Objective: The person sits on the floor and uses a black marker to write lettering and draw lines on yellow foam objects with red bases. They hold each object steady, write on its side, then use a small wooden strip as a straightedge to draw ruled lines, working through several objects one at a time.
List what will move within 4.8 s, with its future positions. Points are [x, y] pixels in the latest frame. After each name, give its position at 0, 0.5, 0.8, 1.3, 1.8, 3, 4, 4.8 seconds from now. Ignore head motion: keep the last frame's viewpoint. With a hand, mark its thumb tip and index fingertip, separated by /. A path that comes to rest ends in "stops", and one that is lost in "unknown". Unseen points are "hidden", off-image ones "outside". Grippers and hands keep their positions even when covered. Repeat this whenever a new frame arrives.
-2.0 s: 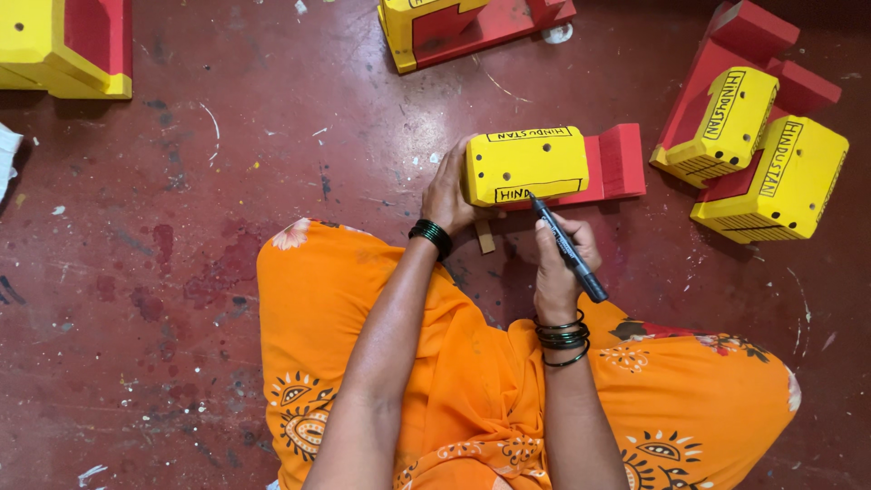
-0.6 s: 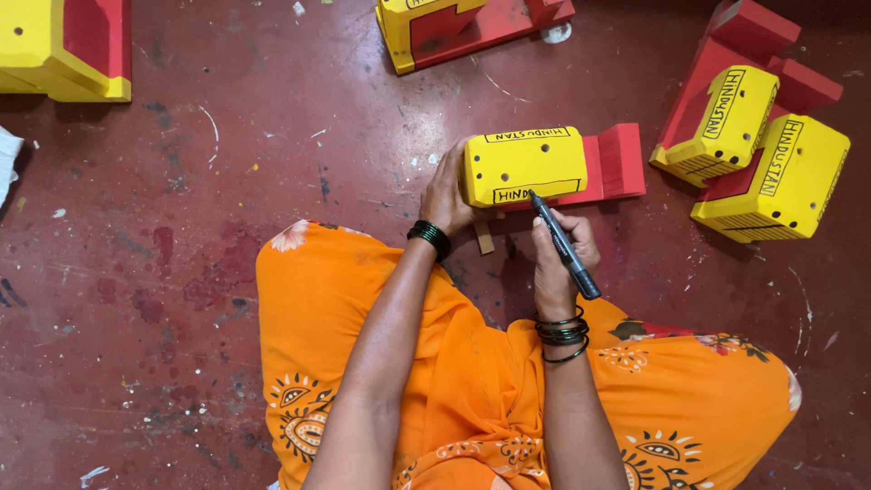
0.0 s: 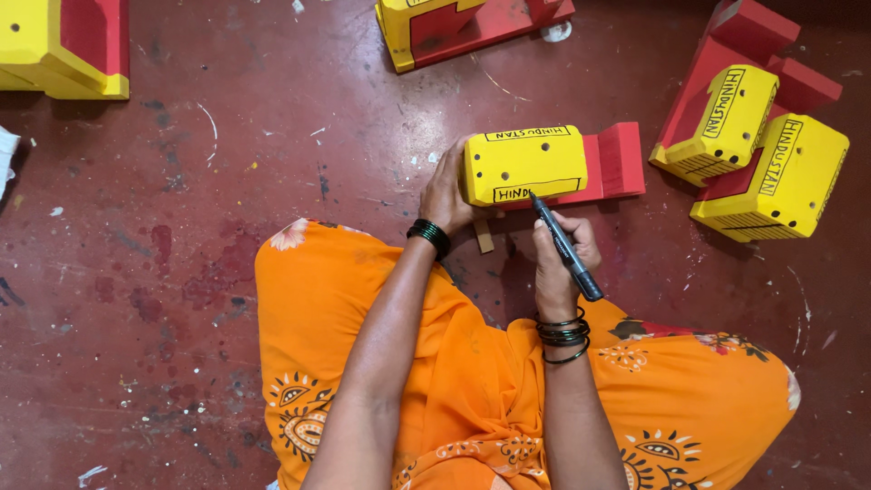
right hand: [540, 222]/[551, 220] [543, 222]/[552, 219] [543, 221]/[553, 218] [547, 220]/[559, 219] [557, 223]/[570, 224] [536, 220]/[547, 221] stops

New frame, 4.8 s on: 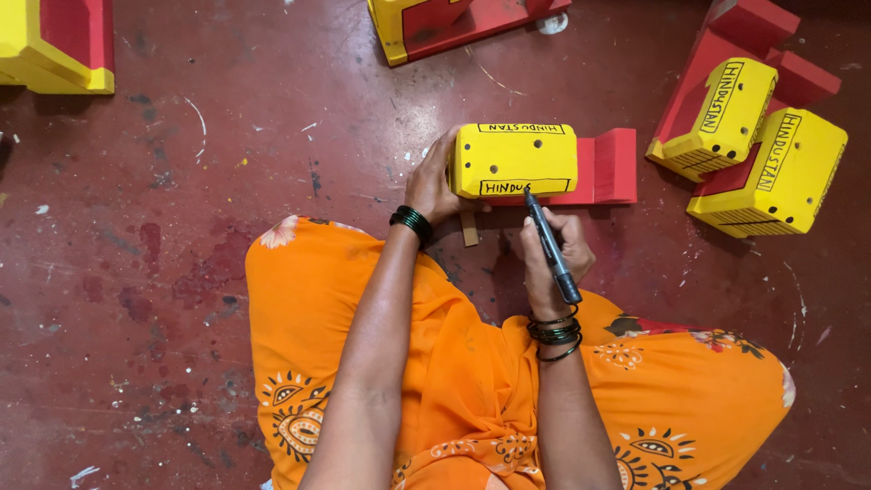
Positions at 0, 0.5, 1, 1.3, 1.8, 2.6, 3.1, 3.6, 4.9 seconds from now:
right hand: [530, 220]/[542, 217] [544, 216]/[556, 215] stops

